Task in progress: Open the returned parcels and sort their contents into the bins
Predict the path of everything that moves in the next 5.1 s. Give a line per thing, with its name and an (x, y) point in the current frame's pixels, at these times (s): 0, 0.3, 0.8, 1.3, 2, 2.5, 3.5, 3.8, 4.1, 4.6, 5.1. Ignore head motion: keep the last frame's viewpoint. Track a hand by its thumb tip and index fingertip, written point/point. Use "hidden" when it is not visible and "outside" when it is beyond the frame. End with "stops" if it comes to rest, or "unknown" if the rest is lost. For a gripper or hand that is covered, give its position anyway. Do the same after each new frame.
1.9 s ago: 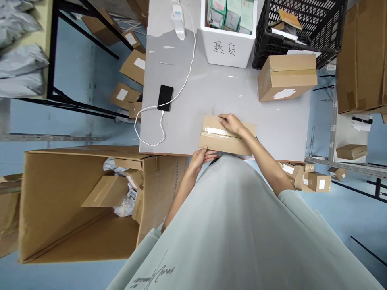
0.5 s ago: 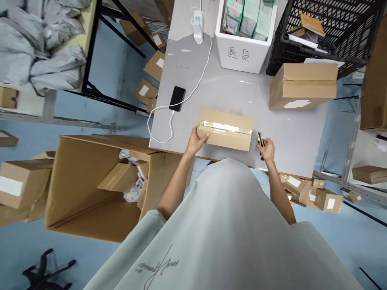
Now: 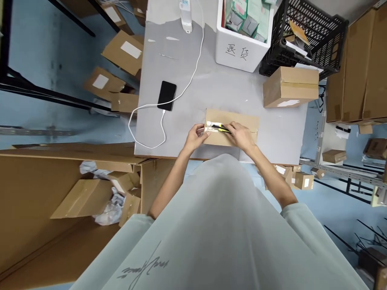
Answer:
yellow and black utility knife: (223, 129) (219, 128) (220, 126) (221, 125) (221, 125) (222, 125) (226, 127) (252, 128) (270, 130) (270, 137) (269, 141)
left hand: (210, 133)/(205, 126) (211, 134)/(206, 126) (211, 135)/(206, 126) (210, 134)/(206, 126) (210, 132)/(204, 124) (209, 132)/(203, 124) (207, 131)/(203, 123) (206, 130)/(201, 123) (208, 131)/(201, 124) (236, 136)/(235, 129) (240, 150)/(245, 134)
right hand: (227, 132)/(224, 127) (225, 129)/(220, 127) (221, 128)/(215, 127) (219, 126)/(214, 126) (221, 126)/(215, 125) (221, 127)/(214, 126) (217, 130)/(213, 130) (244, 132)/(239, 133) (264, 134)/(256, 133) (268, 138)/(258, 135) (268, 144)/(267, 138)

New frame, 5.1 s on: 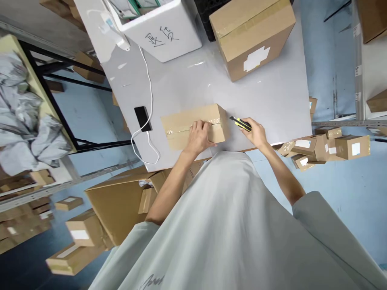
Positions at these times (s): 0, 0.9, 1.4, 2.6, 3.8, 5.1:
small taped cardboard box: (193, 126) (195, 128) (193, 129) (193, 130) (186, 132) (186, 125)
yellow and black utility knife: (242, 124) (230, 126) (233, 132) (225, 115) (204, 123) (223, 128)
right hand: (242, 128)/(239, 122) (229, 130)/(228, 123) (233, 138)/(230, 130) (214, 123)/(220, 108) (189, 120)/(199, 121) (222, 133)/(222, 122)

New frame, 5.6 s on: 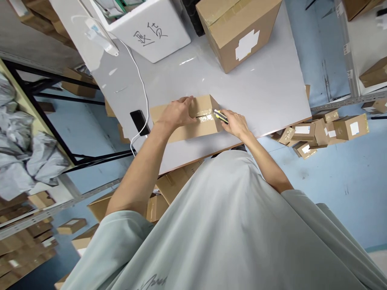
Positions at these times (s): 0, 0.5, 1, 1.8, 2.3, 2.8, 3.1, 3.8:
small taped cardboard box: (186, 119) (185, 121) (189, 128) (180, 115) (182, 104) (184, 106) (196, 106) (182, 119)
yellow and black utility knife: (222, 117) (226, 141) (226, 123) (184, 135) (195, 120) (205, 108) (217, 120) (241, 114)
left hand: (194, 121)/(193, 97) (195, 124)/(197, 104) (188, 122)/(191, 108) (157, 112)/(156, 113) (159, 125)/(168, 125) (175, 129)/(172, 114) (178, 122)/(179, 111) (170, 116)/(174, 109)
right hand: (223, 123)/(219, 114) (229, 145)/(224, 136) (224, 128)/(228, 125) (198, 129)/(197, 128) unknown

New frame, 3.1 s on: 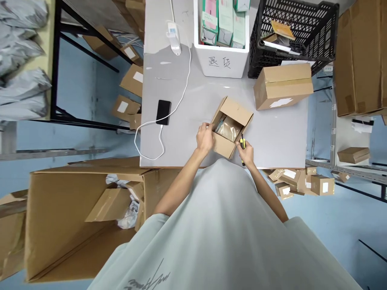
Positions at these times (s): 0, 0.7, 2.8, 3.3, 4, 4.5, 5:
small taped cardboard box: (230, 127) (216, 133) (215, 137) (214, 138) (215, 138) (243, 141) (260, 144)
yellow and black utility knife: (243, 145) (258, 146) (259, 149) stops
kraft paper packet in clear plastic sleeve: (228, 129) (228, 129) (228, 129) (224, 133) (222, 133) (187, 112) (200, 132)
colourful turquoise packet: hidden hidden (208, 132) (209, 130) (208, 128) (177, 132) (201, 146)
left hand: (211, 133)/(215, 125) (209, 127)/(214, 122) (219, 138)/(204, 133) (213, 135)/(207, 130) (216, 137)/(208, 138) (179, 121)/(178, 118) (202, 140)/(200, 141)
right hand: (239, 141)/(240, 144) (257, 148)/(259, 144) (241, 143)/(241, 138) (241, 144)/(240, 139) (242, 141)/(241, 139) (266, 148)/(264, 149) (280, 158)/(277, 162)

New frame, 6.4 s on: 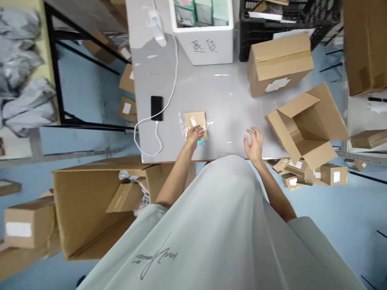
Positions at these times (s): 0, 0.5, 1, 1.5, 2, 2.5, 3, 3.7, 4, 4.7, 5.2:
kraft paper packet in clear plastic sleeve: (195, 124) (195, 125) (193, 127) (195, 134) (210, 131) (220, 133) (216, 133) (211, 139) (207, 135) (204, 139) (209, 140)
left hand: (203, 127)/(201, 126) (187, 136)/(183, 131) (187, 136)/(186, 133) (190, 142)/(190, 143) (197, 137)/(197, 131) (206, 144)/(210, 131) (203, 150)/(206, 134) (189, 145)/(180, 127) (179, 140)/(194, 139) (193, 150)/(197, 141) (197, 154)/(200, 146)
right hand: (246, 137)/(245, 130) (204, 137)/(208, 133) (199, 137)/(203, 138) (200, 143)/(214, 143) (224, 143)/(229, 139) (237, 140)/(238, 137) (235, 144)/(238, 139) (222, 141)/(224, 133) (219, 143)/(223, 131) (219, 145)/(222, 139) (226, 136)/(228, 140)

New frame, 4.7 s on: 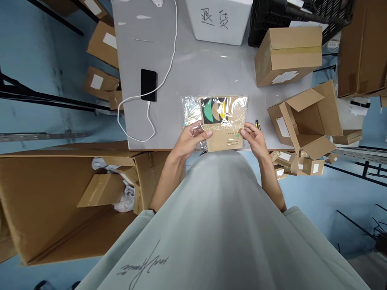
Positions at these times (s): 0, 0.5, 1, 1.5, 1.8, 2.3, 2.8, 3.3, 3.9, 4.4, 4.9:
kraft paper packet in clear plastic sleeve: (223, 123) (228, 125) (229, 123) (230, 120) (226, 121) (214, 130) (213, 130) (212, 133) (212, 133) (214, 129) (223, 131)
left hand: (214, 133)/(213, 126) (220, 138)/(216, 131) (207, 126)/(214, 126) (203, 118)/(208, 122) (206, 118)/(207, 123) (211, 125)/(209, 129) (209, 128)/(205, 131) (204, 131)/(199, 135) (208, 131)/(203, 135) (200, 128)/(198, 130) (223, 133)/(216, 129)
right hand: (241, 130)/(238, 125) (246, 121)/(243, 127) (244, 119)/(241, 123) (246, 119)/(242, 120) (237, 119)/(235, 123) (210, 129)/(209, 126) (207, 129)/(205, 130) (206, 123)/(208, 125) (202, 131)/(205, 133) (223, 115)/(226, 119) (221, 121)/(225, 125)

